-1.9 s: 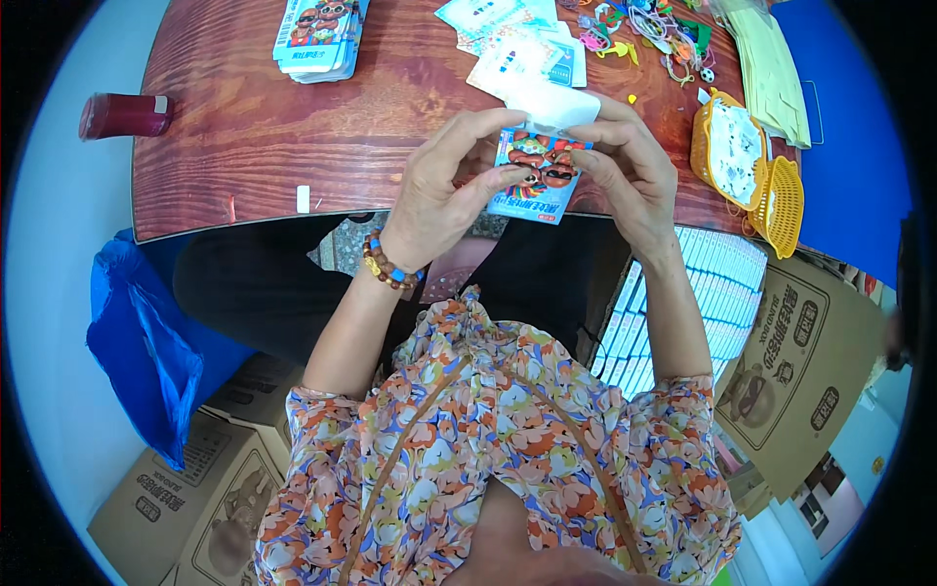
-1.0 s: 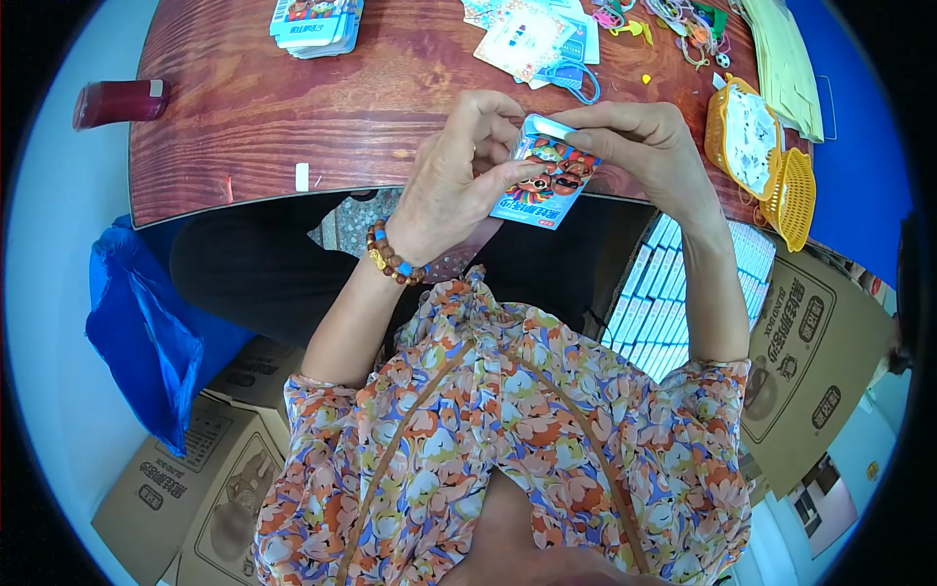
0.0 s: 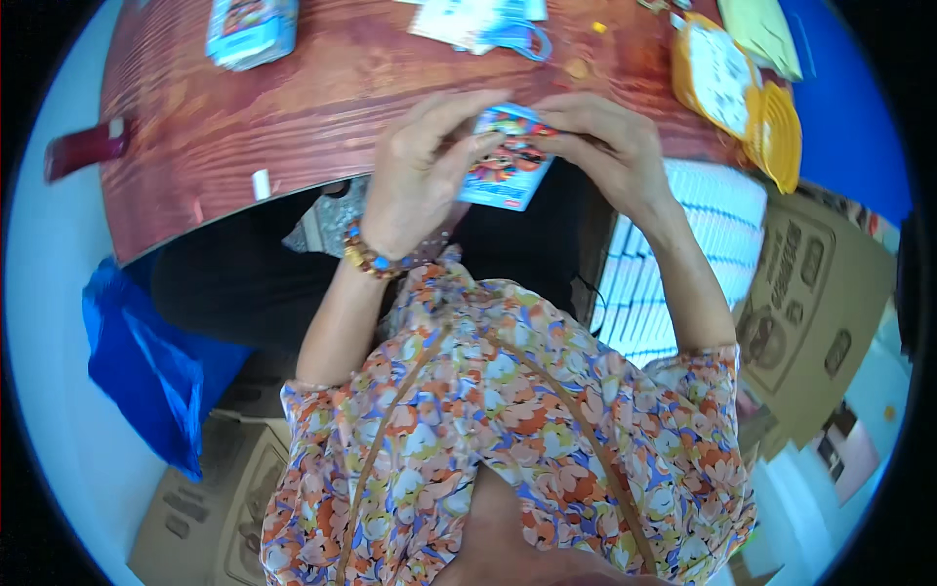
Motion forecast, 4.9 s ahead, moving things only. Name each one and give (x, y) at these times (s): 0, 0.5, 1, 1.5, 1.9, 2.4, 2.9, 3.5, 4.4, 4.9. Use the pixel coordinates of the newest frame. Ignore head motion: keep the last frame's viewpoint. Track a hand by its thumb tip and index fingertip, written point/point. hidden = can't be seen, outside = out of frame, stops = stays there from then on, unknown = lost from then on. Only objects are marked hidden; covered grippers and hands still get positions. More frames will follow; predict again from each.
blue cartoon blind box: (507, 158) (766, 244) (729, 315) hidden hidden hidden hidden hidden hidden hidden
blue cartoon blind box: (246, 18) (246, 18) (246, 18) (246, 18) outside (386, 93) (414, 103) (450, 127) (453, 159) (460, 160)
left hand: (491, 142)/(487, 97) (560, 178)/(576, 126) (491, 152)/(510, 110) (373, 89)/(355, 53) (288, 8)/outside (397, 153)/(317, 59) (441, 153)/(376, 85) (437, 136)/(396, 85) (449, 163)/(423, 102) (455, 165)/(418, 100)
right hand: (547, 142)/(533, 114) (766, 262)/(768, 253) (726, 317)/(733, 313) (724, 291)/(731, 274) (765, 236)/(779, 221) (474, 50)/(452, 3) (485, 64)/(476, 29) (490, 99)/(473, 74) (487, 88)/(469, 85) (490, 107)/(465, 92)

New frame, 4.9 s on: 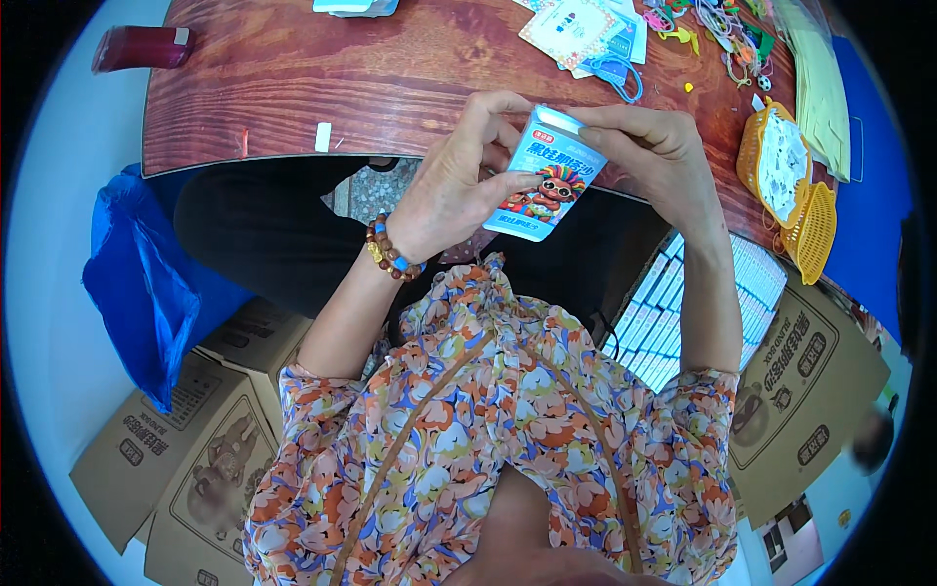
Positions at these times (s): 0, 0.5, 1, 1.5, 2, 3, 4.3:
blue cartoon blind box: (545, 179) (540, 190) (555, 187) (557, 186) (549, 195) (497, 98) (505, 72)
white card packet with orange checkered border: (568, 26) (568, 26) (568, 26) (568, 26) (568, 26) (574, 30) (583, 41)
left hand: (538, 181)/(524, 107) (535, 187)/(521, 115) (549, 187)/(545, 115) (551, 188)/(558, 120) (551, 185)/(554, 134) (522, 157)/(462, 57) (513, 118)/(477, 32)
right hand: (588, 139)/(569, 117) (591, 158)/(573, 135) (597, 165)/(588, 126) (587, 171)/(580, 134) (590, 164)/(576, 138) (589, 46)/(608, 25) (644, 62)/(645, 42)

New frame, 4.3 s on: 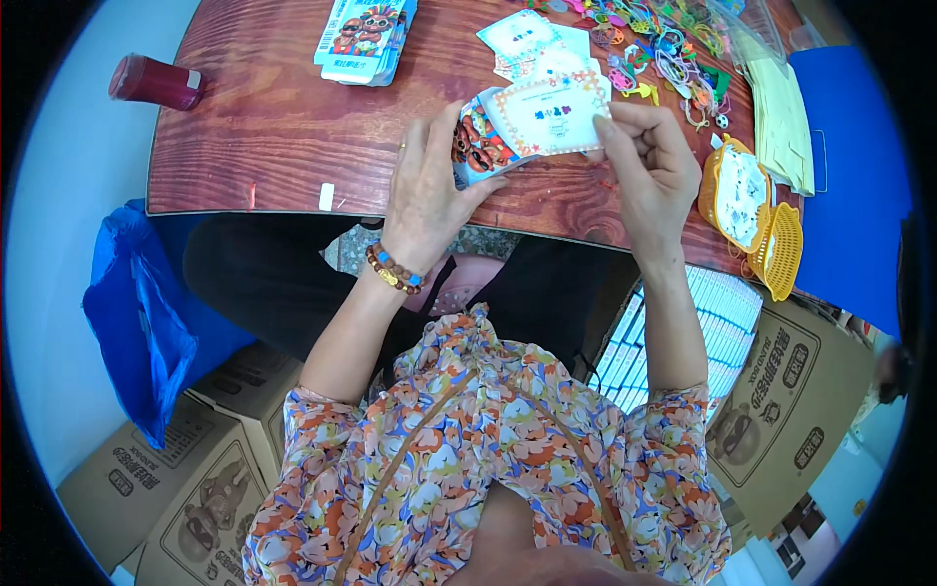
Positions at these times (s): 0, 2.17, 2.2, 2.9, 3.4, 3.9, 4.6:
blue cartoon blind box: (486, 141) (513, 153) (511, 153) (512, 153) (544, 164) (558, 170) (572, 182)
white card packet with orange checkered border: (550, 114) (530, 138) (528, 138) (533, 142) (561, 152) (588, 163) (605, 178)
small colorful plastic toy: hidden (622, 83) (622, 83) (665, 42) hidden hidden hidden
small white sachet: hidden hidden hidden hidden hidden (732, 184) (751, 199)
left hand: (494, 182)/(463, 105) (512, 195)/(485, 114) (511, 195)/(483, 113) (514, 196)/(489, 114) (535, 201)/(523, 122) (553, 210)/(542, 130) (565, 224)/(562, 140)
right hand: (603, 125)/(604, 107) (630, 84)/(632, 93) (632, 84)/(633, 93) (661, 60)/(657, 64) (572, 146)/(577, 140) (732, 176)/(738, 177) (753, 189)/(751, 189)

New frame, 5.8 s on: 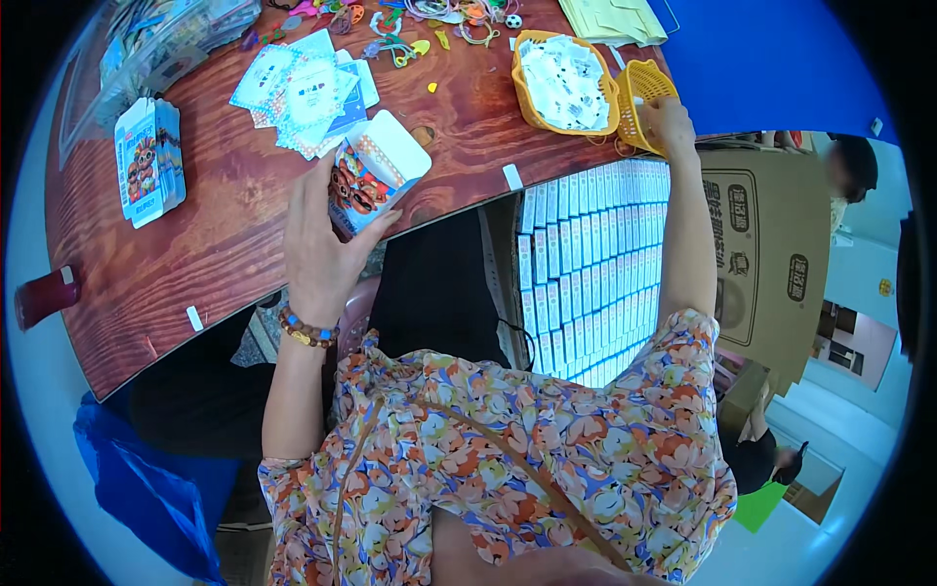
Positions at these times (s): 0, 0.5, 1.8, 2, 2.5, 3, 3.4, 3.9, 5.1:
blue cartoon blind box: (366, 182) (361, 183) (360, 185) (365, 184) (370, 187) (377, 183) (343, 178) (342, 198) (344, 247)
white card packet with orange checkered border: (378, 161) (374, 164) (372, 166) (377, 166) (383, 169) (366, 160) (352, 152) hidden hidden
small pale yellow slip: hidden hidden hidden hidden (649, 106) (394, 152) hidden hidden hidden
left hand: (388, 215)/(333, 150) (384, 219)/(330, 154) (382, 222)/(333, 151) (386, 223)/(338, 150) (391, 225)/(340, 157) (391, 220)/(337, 158) (371, 208)/(296, 156) (341, 212)/(292, 170) (335, 254)/(303, 210)
right hand: (647, 108)/(650, 112) (638, 107)/(640, 113) (639, 82)/(626, 81) (643, 93)/(639, 89) (658, 98)/(654, 102) (412, 147)/(408, 142) (398, 164)/(384, 142) (378, 182)/(366, 152) (358, 194)/(333, 187)

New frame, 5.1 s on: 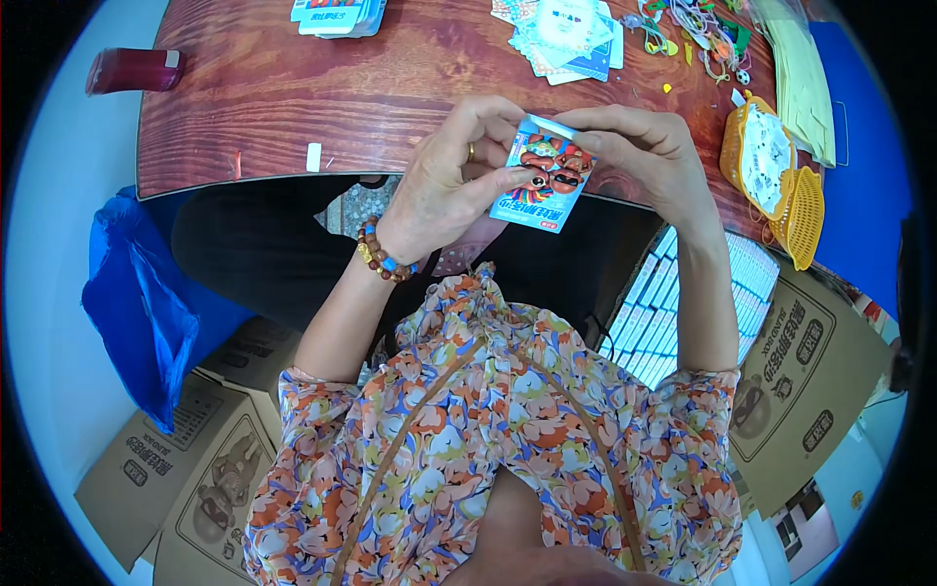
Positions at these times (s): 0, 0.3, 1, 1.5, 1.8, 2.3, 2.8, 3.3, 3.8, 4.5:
blue cartoon blind box: (543, 174) (542, 177) (552, 190) (579, 181) (745, 245) (722, 389) (730, 397) hidden hidden hidden
blue cartoon blind box: (331, 4) (331, 4) (331, 4) (331, 4) (331, 4) (331, 4) (331, 4) (331, 4) outside outside
left hand: (530, 176)/(522, 117) (531, 183)/(518, 114) (538, 188)/(545, 132) (553, 180)/(563, 132) (577, 207)/(597, 148) (533, 188)/(554, 145) (539, 210)/(558, 176) (510, 195)/(530, 158) (383, 16)/outside (423, 52)/outside
right hand: (586, 137)/(561, 115) (581, 148)/(559, 129) (578, 181)/(570, 143) (595, 201)/(593, 159) (730, 268)/(736, 258) (720, 393)/(726, 396) (712, 382)/(716, 378) (714, 361)/(718, 370) (746, 367)/(752, 364) (639, 113)/(631, 75)

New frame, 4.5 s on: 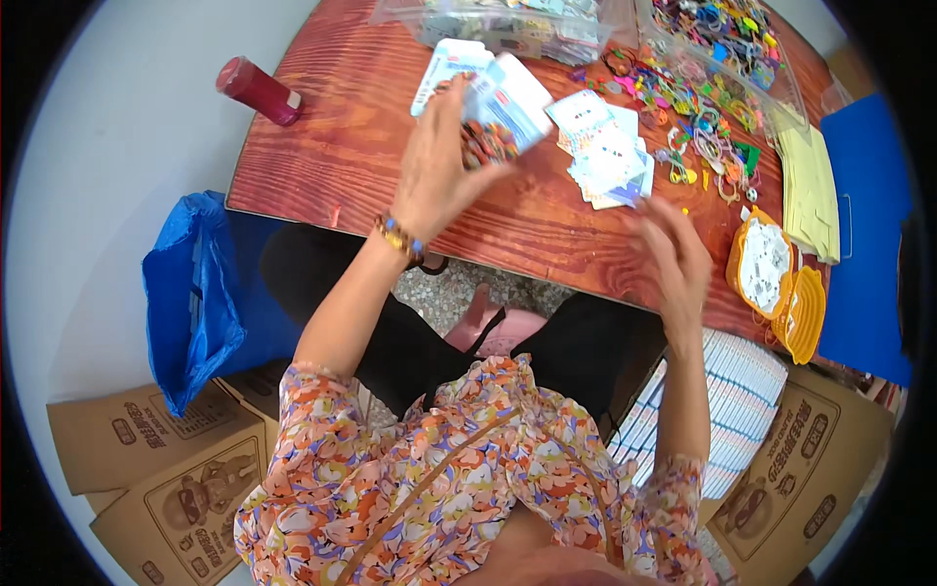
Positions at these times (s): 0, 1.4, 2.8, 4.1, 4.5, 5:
blue cartoon blind box: (498, 117) (563, 250) (565, 279) (568, 289) (578, 246) (546, 235)
left hand: (499, 166)/(457, 80) (550, 255)/(549, 198) (560, 283)/(552, 215) (566, 282)/(574, 245) (583, 290)/(542, 189) (567, 275)/(537, 196)
right hand: (653, 229)/(650, 198) (592, 231)/(588, 212) (601, 261)/(584, 236) (591, 269)/(583, 244) (611, 230)/(597, 219) (610, 153)/(627, 124)

